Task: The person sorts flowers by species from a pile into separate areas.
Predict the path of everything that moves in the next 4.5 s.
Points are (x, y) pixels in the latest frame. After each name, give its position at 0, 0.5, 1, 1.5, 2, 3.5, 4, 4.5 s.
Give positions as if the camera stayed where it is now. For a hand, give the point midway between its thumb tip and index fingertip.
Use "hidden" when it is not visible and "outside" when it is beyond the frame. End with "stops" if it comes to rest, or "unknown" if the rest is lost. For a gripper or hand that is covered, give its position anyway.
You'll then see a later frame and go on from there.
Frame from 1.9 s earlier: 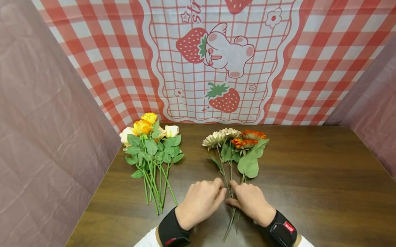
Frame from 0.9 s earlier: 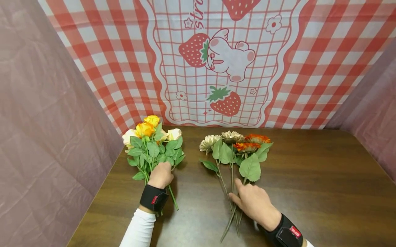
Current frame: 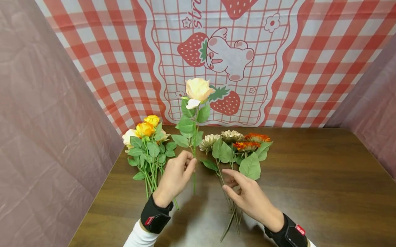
cream rose: (195, 132) (220, 145) (246, 139) (295, 143) (293, 168) (303, 169) stops
orange rose: (150, 156) (150, 156) (150, 156) (150, 156) (150, 156) (150, 158) (151, 156) (154, 146)
left hand: (199, 160) (226, 177) (223, 173) (222, 175) (223, 176) (163, 174) (157, 175) (164, 167)
right hand: (225, 179) (224, 187) (246, 177) (294, 178) (307, 196) (272, 170) (258, 173) (247, 177)

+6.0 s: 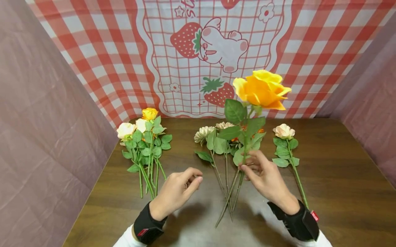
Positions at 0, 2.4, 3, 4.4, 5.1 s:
orange rose: (247, 137) (333, 161) stops
orange rose: (152, 146) (152, 146) (151, 146) (172, 128) (205, 136)
left hand: (206, 177) (199, 173) (155, 162) (176, 156) (207, 177)
right hand: (245, 162) (345, 167) (302, 141) (252, 155) (218, 178)

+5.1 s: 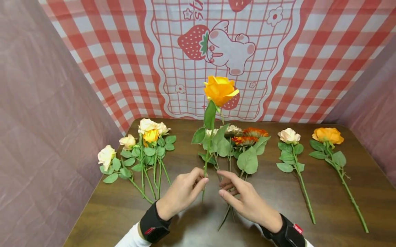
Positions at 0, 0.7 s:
orange rose: (210, 139) (221, 150)
left hand: (210, 179) (222, 191)

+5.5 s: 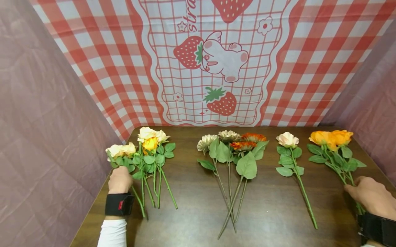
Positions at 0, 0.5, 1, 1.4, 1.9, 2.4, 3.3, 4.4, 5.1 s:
cream rose: (123, 173) (120, 162) (125, 144) (148, 144) (209, 173) (237, 167) (308, 167) (308, 168) (307, 165)
left hand: (131, 175) (125, 168) (134, 154) (165, 158) (214, 196) (220, 196) (209, 187) (207, 187) (158, 165)

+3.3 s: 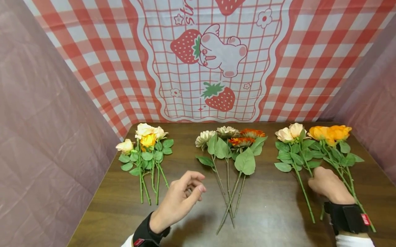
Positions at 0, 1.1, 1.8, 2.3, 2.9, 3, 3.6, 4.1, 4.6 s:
cream rose: (140, 157) (140, 157) (140, 157) (139, 157) (144, 151) (145, 149) (162, 138) (205, 164) (216, 178)
left hand: (207, 183) (206, 183) (156, 161) (146, 170) (148, 169) (148, 166) (166, 159) (209, 185) (223, 200)
right hand: (317, 182) (316, 183) (305, 168) (294, 166) (286, 168) (285, 169) (266, 175) (223, 200) (220, 207)

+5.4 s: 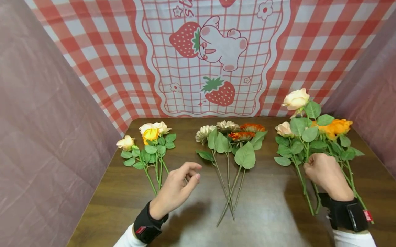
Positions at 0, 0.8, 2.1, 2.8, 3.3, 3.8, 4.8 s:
cream rose: (308, 145) (302, 154) (300, 150) stops
cream rose: (161, 150) (161, 150) (160, 152) (161, 147) (164, 139) (189, 126) (225, 135)
left hand: (204, 171) (200, 169) (164, 172) (165, 169) (167, 165) (192, 161) (224, 173)
right hand: (314, 168) (309, 177) (272, 147) (264, 152) (257, 155) (236, 165) (221, 170)

